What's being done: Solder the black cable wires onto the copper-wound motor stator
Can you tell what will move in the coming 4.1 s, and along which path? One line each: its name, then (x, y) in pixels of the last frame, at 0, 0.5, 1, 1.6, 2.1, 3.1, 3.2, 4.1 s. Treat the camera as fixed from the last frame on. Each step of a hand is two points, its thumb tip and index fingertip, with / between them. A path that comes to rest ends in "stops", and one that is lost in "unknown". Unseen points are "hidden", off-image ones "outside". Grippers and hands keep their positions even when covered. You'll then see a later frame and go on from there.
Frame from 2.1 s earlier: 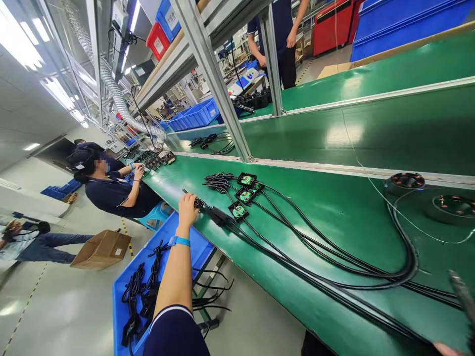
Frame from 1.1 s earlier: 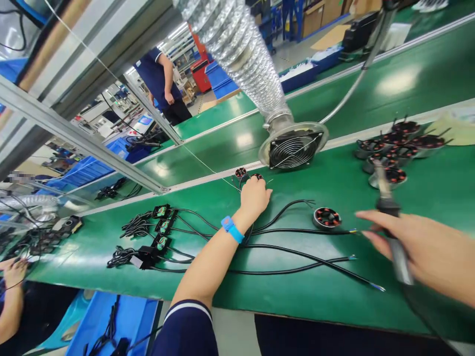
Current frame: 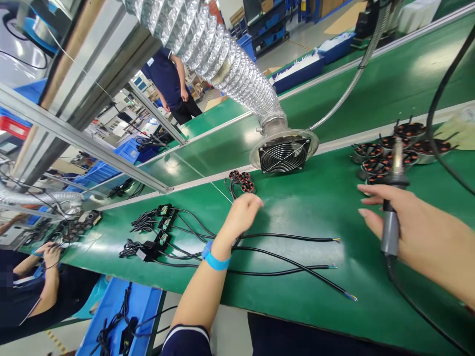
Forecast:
soldering iron: (393, 206) (366, 216) (344, 225) (328, 224) (327, 224) (346, 213) (361, 211) (356, 226)
copper-wound motor stator: (382, 180) (347, 200) (317, 217) (310, 221) (310, 220) (317, 210) stops
black cable with control box: (263, 235) (272, 236) (272, 239) (272, 237) (272, 237) (281, 238) (281, 235) (287, 246)
left hand: (255, 201)/(260, 204) (287, 233)/(286, 234) (279, 217)/(284, 226) (292, 219)/(295, 223) (295, 206)/(291, 216) (301, 242)/(301, 240) (299, 238)/(299, 239) (302, 215)/(292, 212)

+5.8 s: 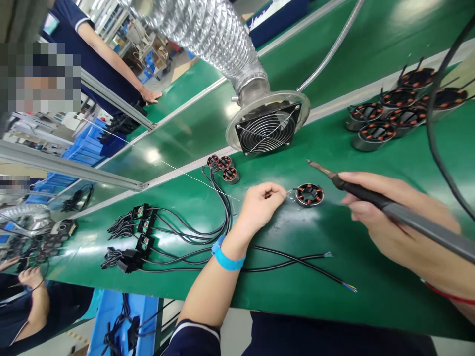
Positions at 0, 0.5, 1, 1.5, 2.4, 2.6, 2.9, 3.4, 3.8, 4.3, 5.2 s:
soldering iron: (386, 205) (373, 214) (362, 221) (360, 221) (358, 214) (354, 210) (326, 207) (301, 209) (338, 203) (339, 194) (310, 204)
black cable with control box: (226, 237) (207, 246) (207, 246) (208, 245) (208, 245) (206, 250) stops
left hand: (284, 194)/(285, 196) (287, 193)/(286, 198) (287, 191)/(285, 197) (286, 191)/(285, 196) (287, 189)/(287, 195) (286, 190)/(287, 194) (288, 194)/(284, 194) (284, 200)/(281, 208) (292, 193)/(282, 199) (302, 193)/(293, 198) (283, 197)/(280, 200)

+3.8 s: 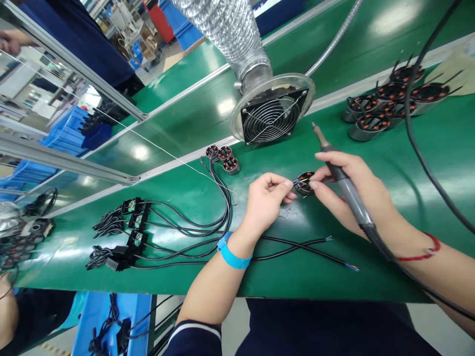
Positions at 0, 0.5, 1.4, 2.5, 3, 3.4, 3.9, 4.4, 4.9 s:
soldering iron: (345, 185) (346, 177) (316, 188) hidden (364, 218) (350, 205) (335, 191) (329, 188) (337, 187)
left hand: (297, 178)/(287, 185) (308, 179)/(298, 184) (287, 185)/(285, 187) (287, 184)/(286, 189) (287, 184)/(286, 189) (287, 183)/(286, 188) (287, 183)/(287, 188) (289, 182)/(287, 184) (294, 185)/(298, 191)
right hand: (310, 182)/(306, 160) (310, 178)/(309, 153) (298, 183)/(288, 165) unknown

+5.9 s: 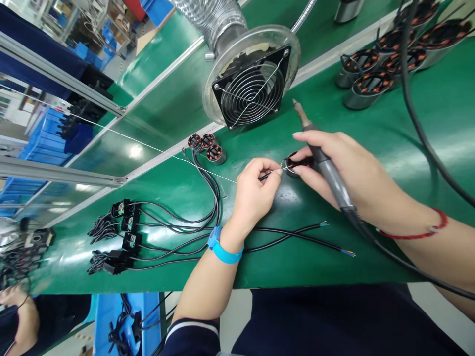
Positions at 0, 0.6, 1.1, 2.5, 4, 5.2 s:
soldering iron: (327, 168) (365, 197) (364, 198) hidden (321, 169) (320, 176)
copper-wound motor stator: (297, 165) (300, 162) (300, 162) hidden (298, 170) (307, 193)
left hand: (277, 170)/(279, 172) (278, 168)/(281, 173) (278, 167)/(281, 173) (278, 165)/(282, 170) (279, 171)/(279, 174) (297, 173)/(282, 185)
right hand: (299, 164)/(289, 137) (336, 199)/(334, 190) (333, 198)/(331, 188) unknown

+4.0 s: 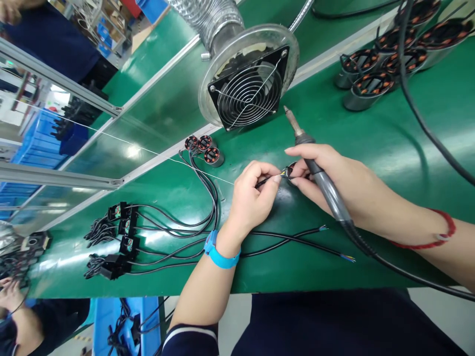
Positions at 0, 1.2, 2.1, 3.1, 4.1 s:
copper-wound motor stator: (296, 173) (306, 197) (296, 186) (295, 188) (299, 183)
black cable with control box: (199, 242) (195, 242) (191, 245) (190, 247) (189, 248)
left hand: (277, 175)/(277, 178) (295, 178)/(280, 189) (275, 170)/(268, 181) (280, 175)/(270, 187) (279, 173)/(270, 183)
right hand: (293, 177)/(278, 158) (293, 181)/(272, 166) (290, 180)/(280, 160) (286, 183)/(274, 161) (286, 181)/(280, 153)

